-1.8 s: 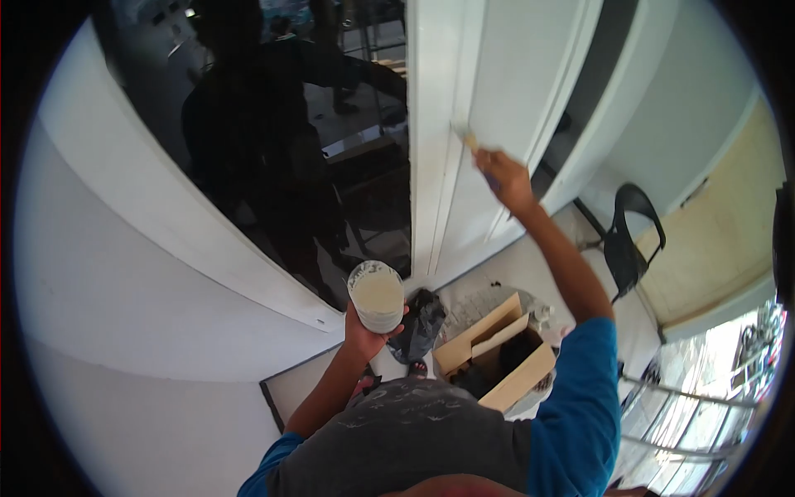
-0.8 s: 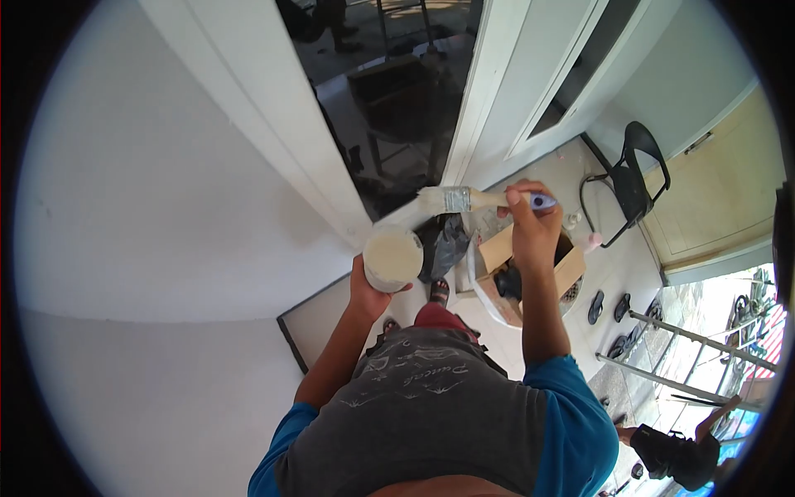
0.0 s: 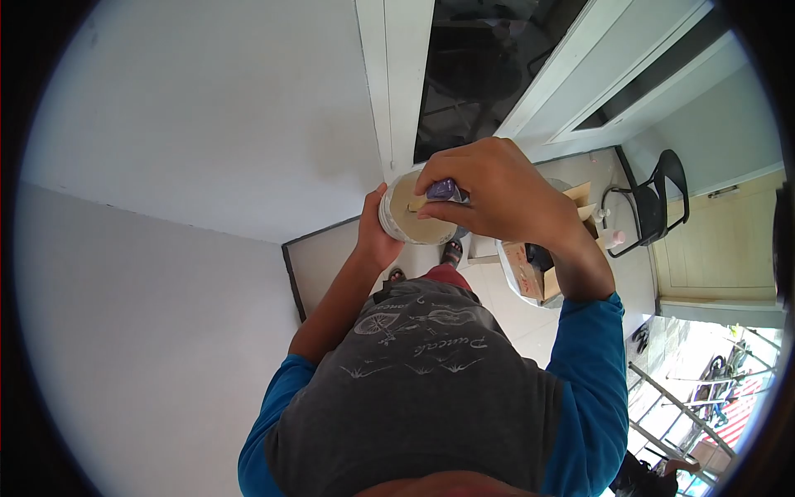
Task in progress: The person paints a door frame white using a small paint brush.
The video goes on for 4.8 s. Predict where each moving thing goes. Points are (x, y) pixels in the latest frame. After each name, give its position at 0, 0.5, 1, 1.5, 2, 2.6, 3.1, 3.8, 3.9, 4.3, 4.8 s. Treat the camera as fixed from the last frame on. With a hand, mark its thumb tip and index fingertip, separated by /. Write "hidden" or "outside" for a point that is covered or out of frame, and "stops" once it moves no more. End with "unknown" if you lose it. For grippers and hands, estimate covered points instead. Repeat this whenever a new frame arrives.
plastic cup of white paint: (415, 207) (412, 200) (414, 193) (411, 191) (400, 195) (396, 193) (418, 178) (484, 151) (495, 148) (513, 139) (519, 119)
small paint brush with purple-tipped handle: (430, 199) (424, 199) (441, 188) (436, 192) (428, 199) (430, 191) (476, 171) (568, 151) (579, 150) (598, 147) (589, 129)
left hand: (375, 186)/(411, 176) (374, 182)/(406, 173) (379, 180)/(414, 171) (382, 181)/(413, 173) (372, 184)/(405, 175) (369, 183)/(402, 174) (393, 166)/(426, 163) (482, 136)/(503, 143) (495, 133)/(514, 141) (513, 127)/(530, 136) (515, 111)/(533, 121)
right hand: (429, 214)/(429, 192) (428, 213)/(425, 189) (435, 197)/(447, 175) (427, 197)/(440, 183) (420, 204)/(432, 192) (425, 196)/(436, 189) (471, 168)/(484, 167) (562, 145)/(576, 151) (573, 143)/(587, 149) (592, 141)/(606, 149) (595, 132)/(599, 140)

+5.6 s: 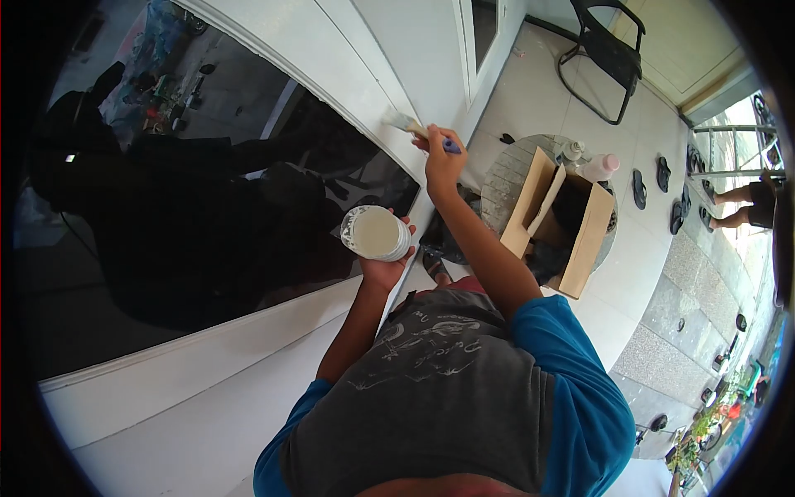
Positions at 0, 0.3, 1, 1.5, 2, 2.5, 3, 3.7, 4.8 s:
small paint brush with purple-tipped handle: (422, 132) (392, 67) (375, 47) (408, 122) (424, 155) (422, 113) (387, 33) (370, 50) (415, 147)
right hand: (432, 125)/(426, 129) (412, 62)/(404, 72) (396, 45)/(389, 55) (411, 115)/(410, 121) (429, 144)/(428, 150) (429, 106)/(424, 111) (408, 34)/(403, 39) (392, 50)/(388, 59) (419, 138)/(418, 146)

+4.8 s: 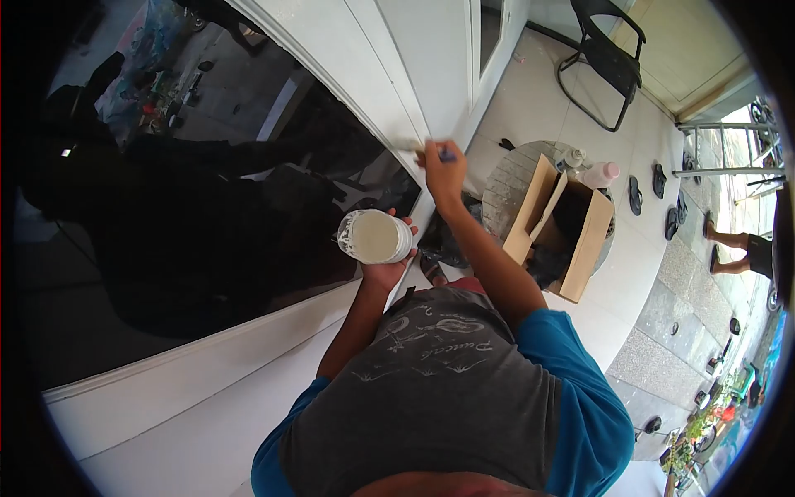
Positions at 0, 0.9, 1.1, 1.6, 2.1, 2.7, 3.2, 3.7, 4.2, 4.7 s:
plastic cup of white paint: (375, 236) (375, 248) (376, 254) (382, 262) (382, 269) (401, 311) (407, 353) (411, 408) (393, 421) (382, 434)
small paint brush with purple-tipped handle: (425, 150) (416, 60) (433, 132) (420, 91) (435, 122) (449, 171) (452, 261) (406, 493) outside outside
left hand: (362, 227)/(390, 210) (361, 240)/(389, 221) (360, 246)/(388, 226) (365, 255)/(393, 234) (365, 263)/(393, 241) (383, 308)/(404, 280) (388, 355)/(407, 330) (379, 410)/(392, 393) (367, 427)/(380, 408) (365, 442)/(372, 422)
right hand: (429, 141)/(428, 149) (440, 66)/(433, 72) (442, 124)/(438, 128) (439, 97)/(429, 98) (442, 119)/(437, 122) (454, 165)/(452, 167) (473, 263)/(468, 255) outside/(407, 494) outside outside

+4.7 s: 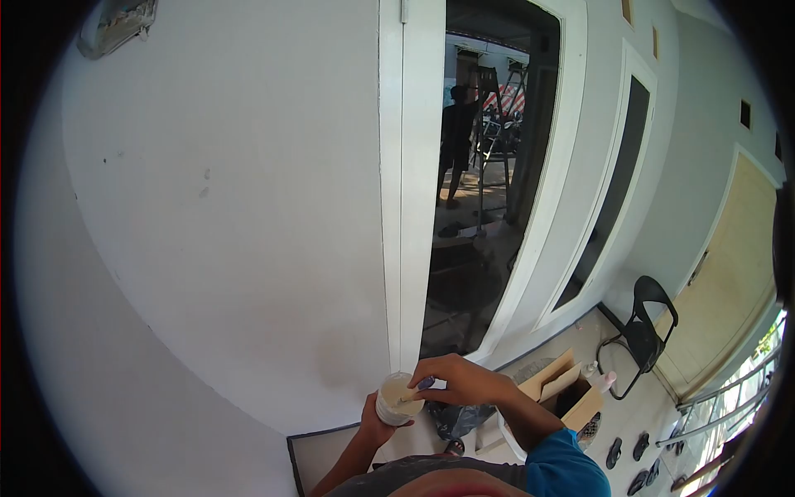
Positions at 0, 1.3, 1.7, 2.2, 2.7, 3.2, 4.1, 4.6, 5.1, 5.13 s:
plastic cup of white paint: (399, 399) (385, 398) (378, 395) (374, 386) (364, 386) (361, 381) (365, 375) (368, 373) (368, 369) (369, 366)
small paint brush with purple-tipped handle: (414, 391) (387, 383) (378, 385) (387, 361) (373, 368) (369, 367) (379, 358) (388, 350) (403, 331) (404, 331)
left hand: (381, 392)/(402, 384) (353, 379)/(378, 374) (345, 376)/(371, 371) (343, 375)/(368, 369) (341, 378)/(364, 368) (338, 372)/(363, 362) (341, 370)/(365, 362) stops
right hand: (420, 397)/(413, 387) (394, 393)/(387, 376) (387, 392)/(380, 377) (390, 366)/(394, 352) (373, 374)/(380, 363) (367, 372)/(375, 359) (374, 361)/(384, 350) (382, 351)/(395, 343) (406, 320)/(409, 319) (408, 318)/(410, 318)

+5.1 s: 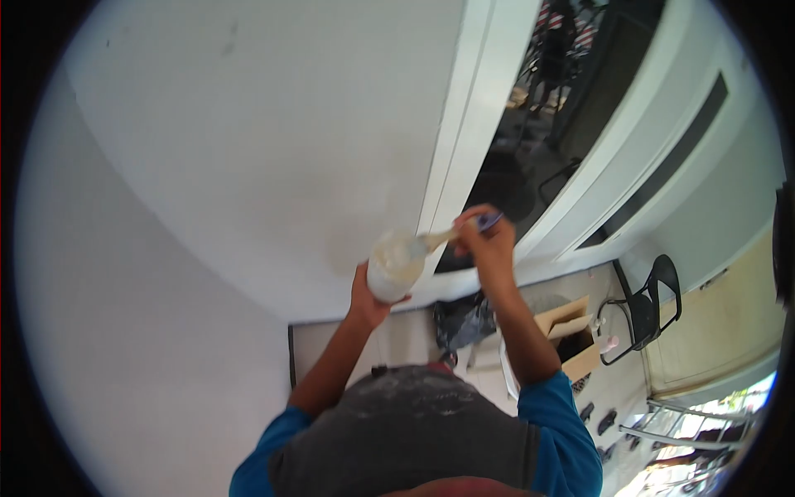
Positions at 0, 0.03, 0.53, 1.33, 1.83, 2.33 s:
plastic cup of white paint: (395, 267) (397, 265) (400, 271) (431, 219) (415, 233) (404, 224)
small paint brush with purple-tipped handle: (452, 234) (453, 234) (434, 260) outside hidden hidden
left hand: (368, 261)/(393, 255) (367, 261)/(392, 255) (371, 263)/(396, 254) (407, 223)/(439, 216) (392, 238)/(422, 229) (380, 224)/(412, 220)
right hand: (459, 221)/(461, 220) (461, 219)/(463, 219) (436, 254)/(440, 248) outside unknown

